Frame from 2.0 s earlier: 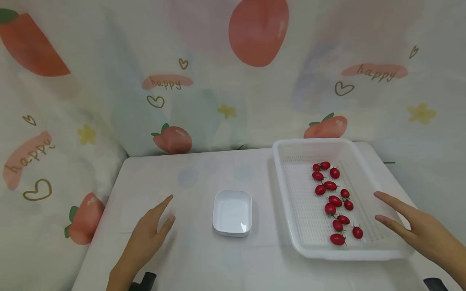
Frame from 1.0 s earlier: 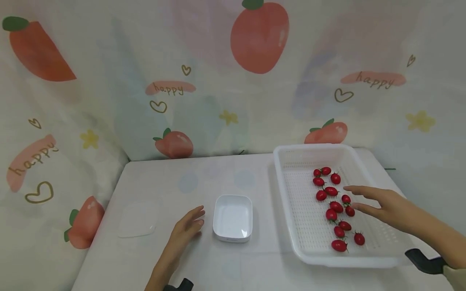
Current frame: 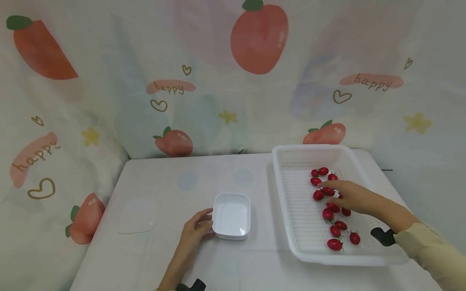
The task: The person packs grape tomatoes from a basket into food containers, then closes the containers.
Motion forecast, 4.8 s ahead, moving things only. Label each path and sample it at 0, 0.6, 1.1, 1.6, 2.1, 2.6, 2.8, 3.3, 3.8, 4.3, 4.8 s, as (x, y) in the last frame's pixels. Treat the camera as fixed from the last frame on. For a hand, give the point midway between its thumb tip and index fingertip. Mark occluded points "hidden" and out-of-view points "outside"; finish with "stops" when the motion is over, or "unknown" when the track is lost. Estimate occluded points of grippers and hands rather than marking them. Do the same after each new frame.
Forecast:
red grape tomato: (318, 196) (318, 196) (315, 194) (315, 194) (313, 188) (312, 188) (311, 188) (306, 193) (303, 194) (290, 202) (273, 203)
right hand: (328, 197) (321, 200) (319, 198) (319, 197) (319, 193) (318, 191) (318, 191) (313, 194) (309, 197) (297, 204) (279, 204)

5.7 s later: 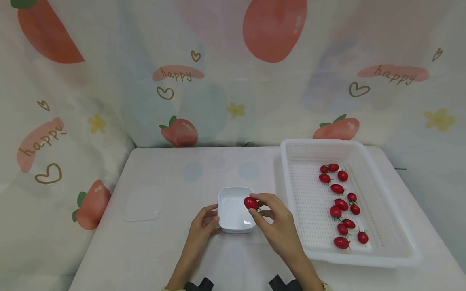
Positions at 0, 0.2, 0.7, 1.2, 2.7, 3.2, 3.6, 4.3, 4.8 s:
red grape tomato: (250, 203) (248, 201) (242, 202) (232, 205) (225, 221) stops
right hand: (258, 203) (255, 202) (250, 202) (240, 206) (233, 216) (235, 213) (243, 209) (273, 186) (292, 175)

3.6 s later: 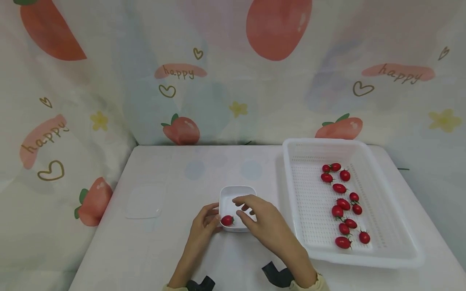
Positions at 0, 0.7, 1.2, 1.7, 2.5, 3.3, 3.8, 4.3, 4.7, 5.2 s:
red grape tomato: (327, 178) (327, 178) (327, 178) (327, 178) (327, 178) (324, 178) (325, 181) (324, 178) (321, 177) (313, 175)
right hand: (244, 207) (275, 185) (294, 174) (307, 163) (326, 166) (331, 177) (330, 180) (329, 178) (325, 176) (318, 175)

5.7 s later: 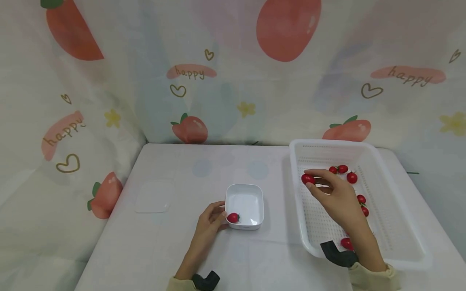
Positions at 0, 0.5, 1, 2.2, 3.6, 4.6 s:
red grape tomato: (308, 179) (285, 187) (257, 195) (243, 210) (237, 214) (238, 214)
right hand: (314, 178) (291, 186) (263, 195) (249, 211) (245, 211) (259, 187)

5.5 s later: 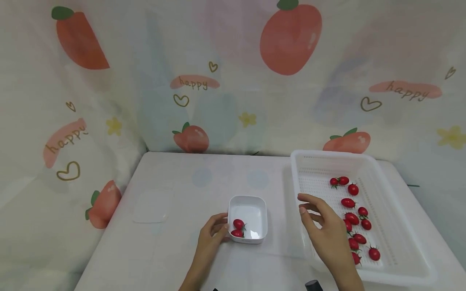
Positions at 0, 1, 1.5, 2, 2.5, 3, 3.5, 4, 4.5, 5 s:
red grape tomato: (348, 203) (348, 203) (348, 203) (348, 203) (350, 200) (349, 201) (344, 196) (333, 187) (311, 185) (286, 188)
right hand: (307, 200) (344, 199) (349, 199) (353, 203) (356, 203) (354, 203) (348, 199) (339, 189) (317, 187) (292, 190)

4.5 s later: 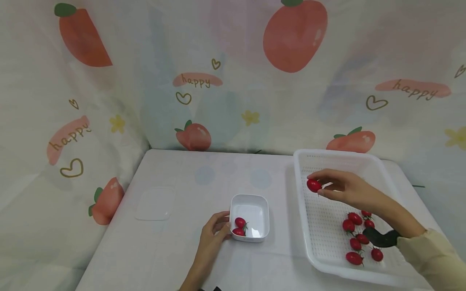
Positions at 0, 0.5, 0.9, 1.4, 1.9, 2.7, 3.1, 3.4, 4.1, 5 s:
red grape tomato: (314, 185) (288, 188) (270, 200) (257, 211) (254, 219) (252, 228) (252, 228) (255, 235) stops
right hand: (320, 187) (295, 190) (277, 201) (265, 213) (261, 221) (261, 229) (260, 229) (259, 224) (261, 209) (293, 169)

